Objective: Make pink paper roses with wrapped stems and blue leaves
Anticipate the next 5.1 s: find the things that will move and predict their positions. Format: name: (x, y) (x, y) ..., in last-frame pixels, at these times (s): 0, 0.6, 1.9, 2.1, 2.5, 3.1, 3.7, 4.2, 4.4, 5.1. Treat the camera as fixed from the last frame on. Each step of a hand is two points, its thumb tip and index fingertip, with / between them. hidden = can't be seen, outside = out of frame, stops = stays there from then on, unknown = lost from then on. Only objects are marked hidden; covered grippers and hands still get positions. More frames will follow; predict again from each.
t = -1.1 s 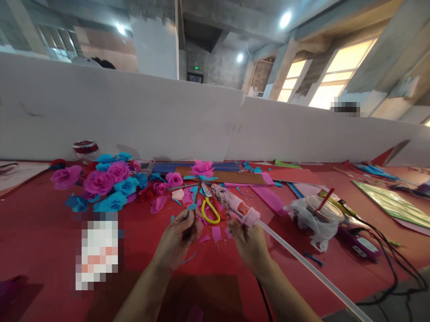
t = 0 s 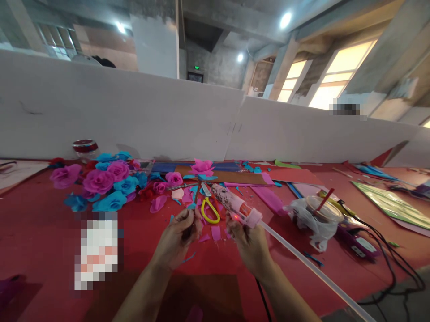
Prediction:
pink hot glue gun: (237, 207) (234, 202) (246, 223) (237, 221) (232, 213) (228, 213) (234, 216) (229, 212) (235, 216) (251, 209)
pink paper rose with stem and blue leaves: (202, 169) (202, 169) (186, 176) (183, 173) (185, 172) (185, 172) (187, 173) (188, 172) (186, 172) (180, 198)
left hand: (196, 211)/(197, 219) (198, 211)/(198, 220) (195, 212)/(193, 218) (196, 213)/(193, 218) (197, 213)/(195, 220) (196, 214)/(194, 221) (197, 215)/(194, 221) (197, 216)/(194, 220) (196, 215)/(194, 219) (185, 210)/(183, 215)
right hand: (229, 216)/(221, 218) (226, 212)/(219, 216) (238, 235)/(228, 237) (229, 233)/(218, 237) (217, 225)/(206, 224) (214, 226)/(205, 213) (220, 227)/(211, 215) (216, 224)/(210, 212) (221, 227)/(214, 218) (250, 213)/(240, 204)

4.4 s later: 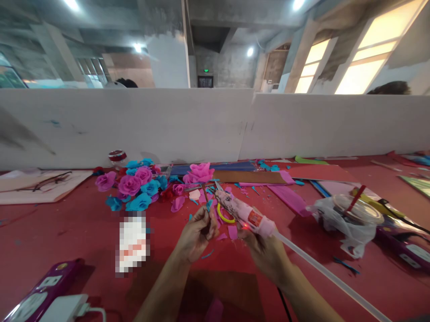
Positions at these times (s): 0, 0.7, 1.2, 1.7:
pink hot glue gun: (247, 215) (268, 209) stops
pink paper rose with stem and blue leaves: (200, 174) (196, 198) (190, 175) (223, 195)
left hand: (212, 214)/(210, 218) (201, 209)/(200, 214) (205, 207)/(206, 211) (215, 209)/(217, 208)
right hand: (235, 225)/(228, 216) (267, 213)/(256, 204) (207, 214)/(206, 202) (218, 209)/(216, 207)

